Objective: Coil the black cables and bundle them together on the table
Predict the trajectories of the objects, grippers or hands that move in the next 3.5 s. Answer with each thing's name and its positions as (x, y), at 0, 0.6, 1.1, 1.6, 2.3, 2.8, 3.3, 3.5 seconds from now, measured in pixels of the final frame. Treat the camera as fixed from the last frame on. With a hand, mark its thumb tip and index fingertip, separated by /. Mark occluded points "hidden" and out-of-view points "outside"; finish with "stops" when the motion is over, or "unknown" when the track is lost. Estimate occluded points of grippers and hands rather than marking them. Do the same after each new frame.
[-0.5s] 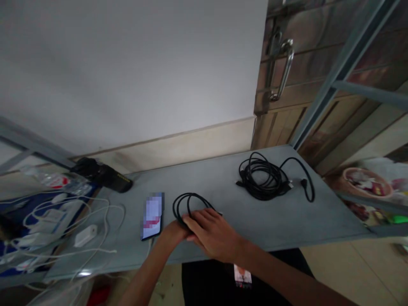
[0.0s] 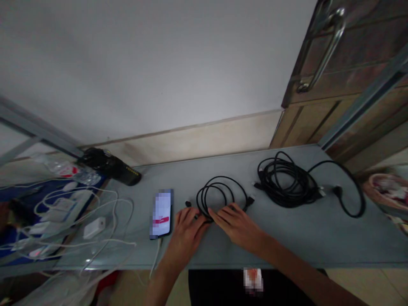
black cable: (219, 196) (213, 202) (209, 198) stops
black cable: (293, 181) (293, 181) (298, 179) (285, 175) (359, 148) outside outside (340, 192)
left hand: (205, 223)/(209, 220) (212, 223)/(208, 218) (208, 218)/(201, 209) (200, 219)/(196, 213) (204, 220)/(199, 214) (204, 221)/(198, 213) (275, 261)/(250, 221) (306, 275)/(278, 224)
right hand: (221, 222)/(208, 211) (275, 222)/(271, 211) (335, 189)/(348, 183) (271, 183)/(271, 180) (397, 138)/(366, 149) unknown

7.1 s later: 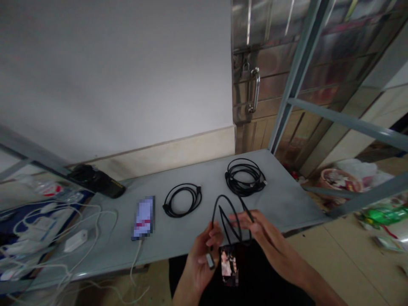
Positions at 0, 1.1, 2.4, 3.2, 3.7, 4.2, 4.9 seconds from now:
black cable: (228, 223) (227, 228) (205, 224) (184, 196) (184, 199) (183, 197) (179, 195)
left hand: (213, 226)/(209, 228) (199, 245)/(208, 233) (194, 223)/(202, 225) (174, 203)/(171, 199) (173, 205)/(171, 195) (194, 209)/(191, 203) (191, 206)/(186, 198)
right hand: (249, 224)/(234, 219) (251, 192)/(241, 197) (212, 257)/(209, 238) (200, 198)/(193, 200) (207, 187)/(197, 181) (202, 186)/(201, 182) (229, 190)/(233, 175)

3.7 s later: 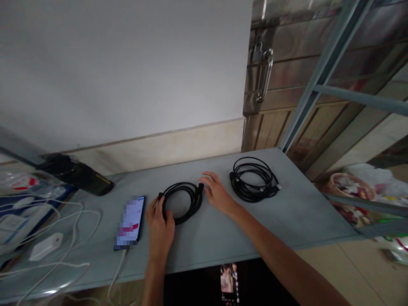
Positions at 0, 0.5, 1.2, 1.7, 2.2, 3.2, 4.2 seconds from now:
black cable: (254, 181) (254, 181) (254, 181) (254, 181) (256, 182) outside (273, 252)
left hand: (168, 209)/(165, 196) (192, 215)/(189, 207) (188, 212)/(184, 202) (181, 212)/(177, 203) (179, 212)/(177, 205) (178, 213)/(177, 205) (246, 256)/(242, 235)
right hand: (208, 189)/(198, 181) (203, 187)/(202, 183) (236, 194)/(241, 176) (247, 190)/(245, 188) (248, 189)/(249, 189) outside/(377, 227) (249, 236)/(242, 245)

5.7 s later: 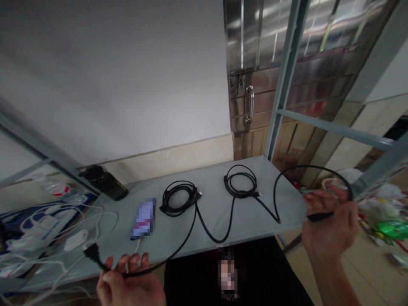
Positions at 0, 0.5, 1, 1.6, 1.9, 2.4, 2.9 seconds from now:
black cable: (226, 229) (222, 224) (215, 222) (212, 217) (204, 205) (181, 197) (185, 195)
left hand: (120, 258)/(113, 261) (130, 250)/(130, 249) (184, 224)/(188, 218) (203, 217)/(202, 212) (190, 204)/(190, 201) (173, 202)/(170, 199) (181, 204)/(182, 198)
right hand: (343, 197)/(331, 190) (342, 201)/(324, 190) (262, 224)/(243, 212) (217, 241)/(208, 238) (200, 237)/(195, 223) (188, 215)/(191, 210) (233, 229)/(227, 226)

